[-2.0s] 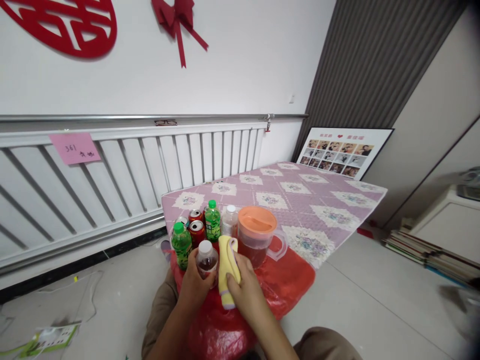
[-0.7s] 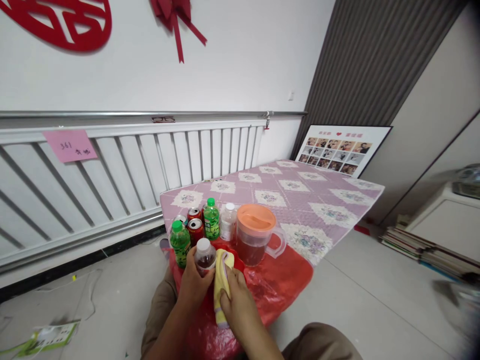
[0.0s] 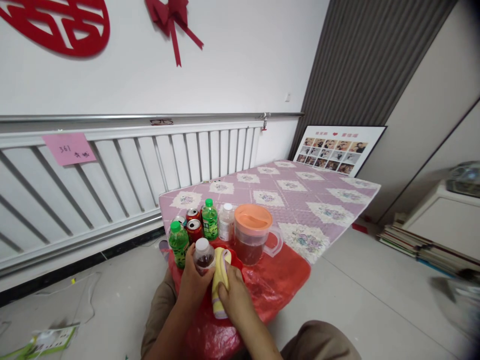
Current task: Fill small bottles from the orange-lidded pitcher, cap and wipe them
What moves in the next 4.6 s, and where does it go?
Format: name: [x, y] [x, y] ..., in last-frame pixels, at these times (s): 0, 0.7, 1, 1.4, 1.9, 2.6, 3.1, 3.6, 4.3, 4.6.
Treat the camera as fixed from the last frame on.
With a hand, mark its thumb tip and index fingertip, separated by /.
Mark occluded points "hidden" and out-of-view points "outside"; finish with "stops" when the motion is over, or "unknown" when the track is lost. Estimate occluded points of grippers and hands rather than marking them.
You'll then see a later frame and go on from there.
folded yellow cloth: [221, 280] [220, 275] [217, 276] [216, 274] [220, 275] [220, 276] [219, 271] [223, 275] [217, 276] [221, 268]
right hand: [225, 285]/[223, 260] [223, 282]/[222, 256] [220, 286]/[219, 257] [218, 284]/[219, 253] [223, 278]/[223, 252] [223, 280]/[224, 255] [222, 280]/[222, 250] [225, 281]/[225, 255] [223, 309]/[209, 272] [228, 293]/[214, 260]

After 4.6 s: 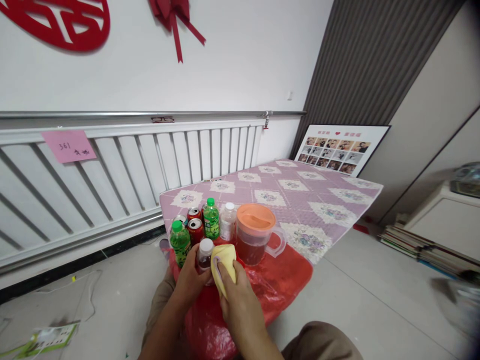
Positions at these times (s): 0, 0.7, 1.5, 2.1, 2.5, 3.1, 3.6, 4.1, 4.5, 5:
folded yellow cloth: [223, 268] [223, 270] [223, 280] [222, 272] [223, 275] [224, 268] [224, 269] [224, 272] [223, 272] [211, 274]
right hand: [231, 293]/[216, 260] [226, 278]/[221, 250] [226, 287]/[225, 259] [224, 282]/[225, 252] [226, 282]/[227, 254] [227, 279]/[226, 249] [226, 280]/[224, 250] [226, 285]/[223, 254] [226, 287]/[221, 254] [220, 305]/[202, 274]

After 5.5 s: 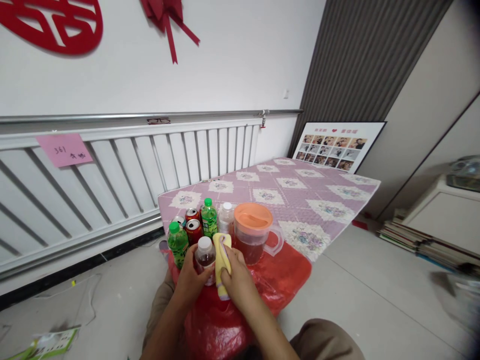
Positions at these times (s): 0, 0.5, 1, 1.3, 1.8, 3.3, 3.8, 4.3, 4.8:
folded yellow cloth: [222, 263] [220, 285] [221, 279] [222, 278] [222, 283] [219, 281] [218, 271] [220, 277] [217, 278]
right hand: [227, 272]/[222, 244] [223, 286]/[225, 261] [224, 282]/[227, 255] [224, 282]/[227, 253] [224, 282]/[227, 258] [221, 283]/[223, 258] [221, 280]/[224, 250] [223, 284]/[224, 256] [220, 297]/[214, 262]

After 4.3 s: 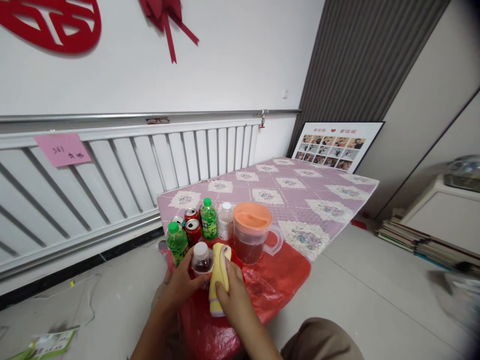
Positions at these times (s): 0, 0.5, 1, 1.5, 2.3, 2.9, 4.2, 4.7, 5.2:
folded yellow cloth: [220, 277] [217, 277] [217, 254] [219, 260] [220, 264] [218, 273] [220, 270] [201, 237] [218, 257]
right hand: [222, 283]/[224, 255] [220, 297]/[214, 261] [221, 271]/[214, 242] [224, 280]/[214, 250] [223, 282]/[216, 250] [223, 297]/[212, 262] [223, 277]/[223, 248] [208, 254]/[194, 242] [223, 260]/[213, 241]

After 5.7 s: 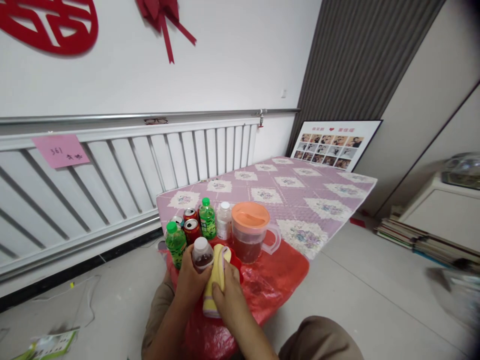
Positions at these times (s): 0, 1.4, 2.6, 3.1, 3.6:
folded yellow cloth: [216, 279] [217, 279] [253, 276] [260, 274] [255, 269]
right hand: [219, 286]/[220, 255] [220, 285]/[221, 257] [260, 299]/[253, 271] [271, 298]/[258, 271] [252, 288]/[250, 267]

